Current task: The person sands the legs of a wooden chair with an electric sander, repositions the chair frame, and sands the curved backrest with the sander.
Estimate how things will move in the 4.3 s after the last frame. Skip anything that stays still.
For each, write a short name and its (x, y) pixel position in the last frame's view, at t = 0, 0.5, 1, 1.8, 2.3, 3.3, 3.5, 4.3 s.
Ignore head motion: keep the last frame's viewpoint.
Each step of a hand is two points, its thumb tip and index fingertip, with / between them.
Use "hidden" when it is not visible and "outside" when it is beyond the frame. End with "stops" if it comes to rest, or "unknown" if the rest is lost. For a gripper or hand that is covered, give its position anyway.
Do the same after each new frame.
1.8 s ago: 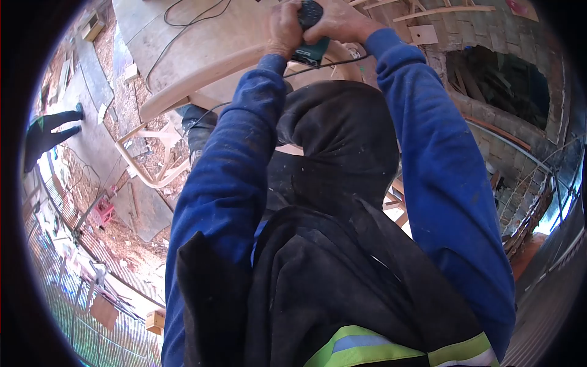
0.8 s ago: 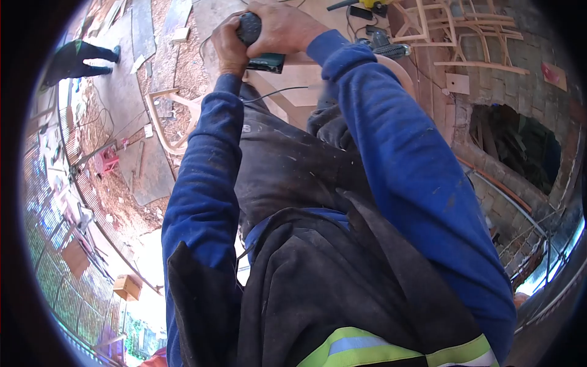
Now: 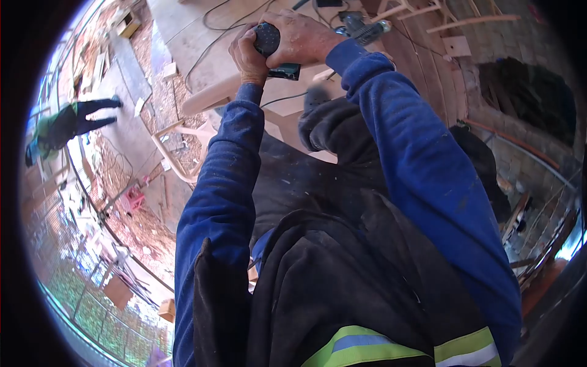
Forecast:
teal electric palm sander: (274, 51) (385, 53) (414, 89) (420, 209) (413, 216) (376, 51) (344, 43) (189, 99)
left hand: (252, 32)/(259, 24) (378, 32)/(380, 24) (422, 68)/(416, 66) (416, 208)/(420, 203) (414, 219)/(410, 214) (388, 24)/(382, 33) (342, 6)/(343, 18) (160, 75)/(174, 76)
right hand: (270, 59)/(263, 23) (384, 57)/(387, 26) (415, 97)/(423, 73) (412, 215)/(427, 199) (401, 220)/(421, 211) (369, 55)/(380, 28) (333, 46)/(338, 11) (176, 107)/(162, 82)

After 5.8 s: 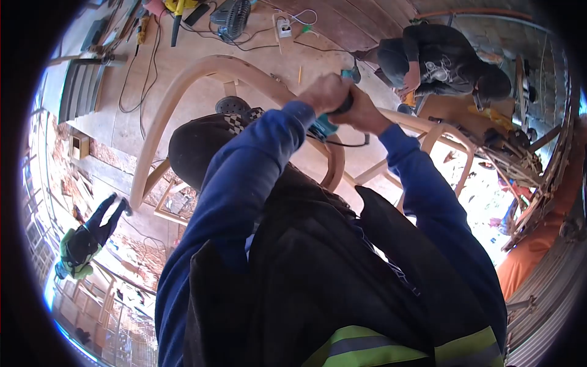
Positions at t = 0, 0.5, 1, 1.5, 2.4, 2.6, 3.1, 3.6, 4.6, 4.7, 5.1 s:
teal electric palm sander: (332, 112) (361, 163) (272, 89) (136, 122) (127, 161) (148, 104) (150, 93) (123, 208) (199, 39) (212, 33) (175, 47)
wooden chair frame with curved backrest: (229, 66) (229, 66) (217, 63) (165, 128) (145, 163) stops
left hand: (348, 84)/(345, 88) (371, 144)/(359, 133) (130, 193)/(131, 188) (123, 191)/(125, 181) (150, 151)/(127, 147) (178, 100)/(151, 92) (174, 91)/(145, 86) (139, 197)/(121, 202) (221, 63)/(193, 33) (236, 57)/(208, 24) (200, 62)/(182, 42)
right hand: (331, 120)/(334, 85) (353, 170)/(369, 148) (274, 103)/(282, 69) (141, 127)/(125, 109) (128, 178)/(110, 162) (144, 129)/(128, 105) (147, 114)/(135, 89) (126, 227)/(110, 212) (183, 68)/(181, 39) (197, 54)/(201, 28) (159, 68)/(164, 43)

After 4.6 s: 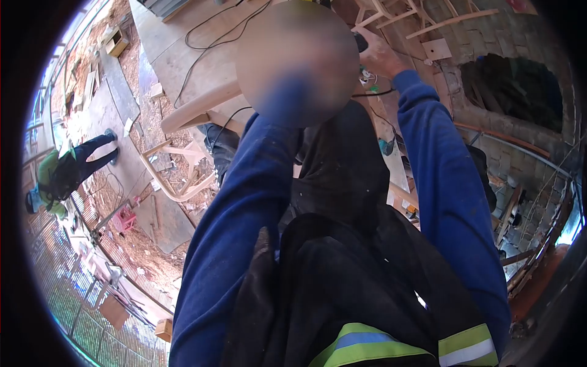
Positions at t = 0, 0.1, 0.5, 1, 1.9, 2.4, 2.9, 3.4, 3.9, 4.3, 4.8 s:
teal electric palm sander: (361, 48) (370, 52) (340, 35) hidden hidden (233, 103) (201, 113) (213, 117) (216, 113) (237, 95) (251, 93)
left hand: (358, 79)/(350, 37) (371, 83)/(364, 41) (349, 64)/(336, 34) (199, 89)/(184, 79) (242, 100)/(235, 67) (241, 103)/(238, 75) (209, 106)/(202, 86) (212, 117)/(216, 88) (223, 127)/(215, 104) (243, 105)/(237, 91) (252, 98)/(248, 96)
right hand: (341, 57)/(349, 34) (357, 58)/(365, 41) (325, 37)/(333, 23) (177, 92)/(173, 69) (222, 121)/(225, 83) (228, 126)/(232, 90) (195, 143)/(194, 106) (204, 154)/(215, 116) (200, 147)/(207, 118) (217, 129)/(230, 96) (234, 124)/(263, 89)

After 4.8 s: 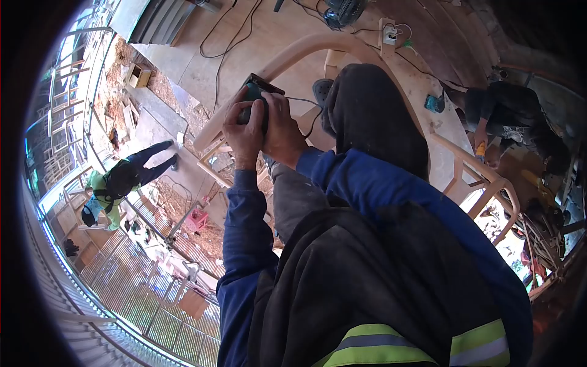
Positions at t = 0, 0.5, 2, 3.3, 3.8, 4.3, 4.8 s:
teal electric palm sander: (256, 99) (246, 102) (223, 119) (226, 112) (308, 45) (283, 51) (263, 66)
left hand: (258, 103)/(256, 101) (245, 108)/(243, 108) (216, 127)/(217, 127) (228, 114)/(227, 115) (334, 48)/(319, 44) (299, 53)/(285, 53) (261, 71)/(253, 71)
right hand: (251, 131)/(265, 91) (241, 141)/(248, 107) (221, 156)/(222, 128) (229, 147)/(233, 111) (294, 75)/(319, 53) (265, 89)/(294, 58) (253, 106)/(269, 74)

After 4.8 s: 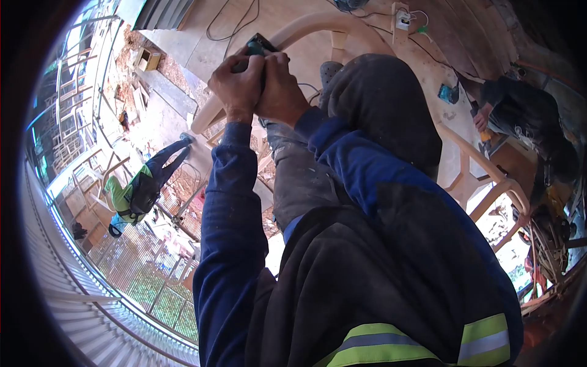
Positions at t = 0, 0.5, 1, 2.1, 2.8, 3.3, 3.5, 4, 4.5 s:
teal electric palm sander: (255, 51) (277, 34) (236, 72) (201, 109) (320, 2) (283, 36) (328, 23) (351, 30) (359, 25)
left hand: (253, 56)/(246, 56) (289, 32)/(278, 32) (222, 67)/(218, 71) (187, 110)/(190, 111) outside/(318, 3) (285, 25)/(278, 26) (336, 15)/(328, 20) (361, 29)/(345, 28) (353, 25)/(340, 12)
right hand: (245, 92)/(262, 59) (259, 69)/(288, 38) (224, 105)/(233, 74) (198, 142)/(196, 115) (294, 37)/(318, 2) (266, 72)/(292, 32) (295, 54)/(335, 26) (308, 48)/(356, 32) (305, 44)/(351, 30)

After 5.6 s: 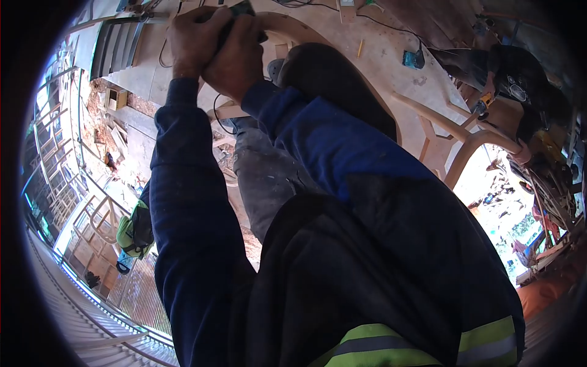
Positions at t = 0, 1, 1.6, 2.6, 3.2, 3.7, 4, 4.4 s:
teal electric palm sander: (238, 17) (240, 19) (237, 24) (167, 154) (226, 22) (266, 45) (261, 35) (371, 130)
left hand: (226, 11)/(215, 12) (226, 16)/(214, 14) (231, 14)/(221, 16) (148, 170)/(158, 167) (204, 5)/(215, 13) (301, 64)/(281, 29) (278, 73)/(265, 36) (388, 148)/(385, 124)
right hand: (204, 55)/(235, 19) (207, 58)/(240, 23) (204, 53)/(235, 23) (173, 178)/(157, 164) (226, 43)/(209, 12) (275, 65)/(267, 24) (271, 57)/(255, 28) (377, 154)/(389, 124)

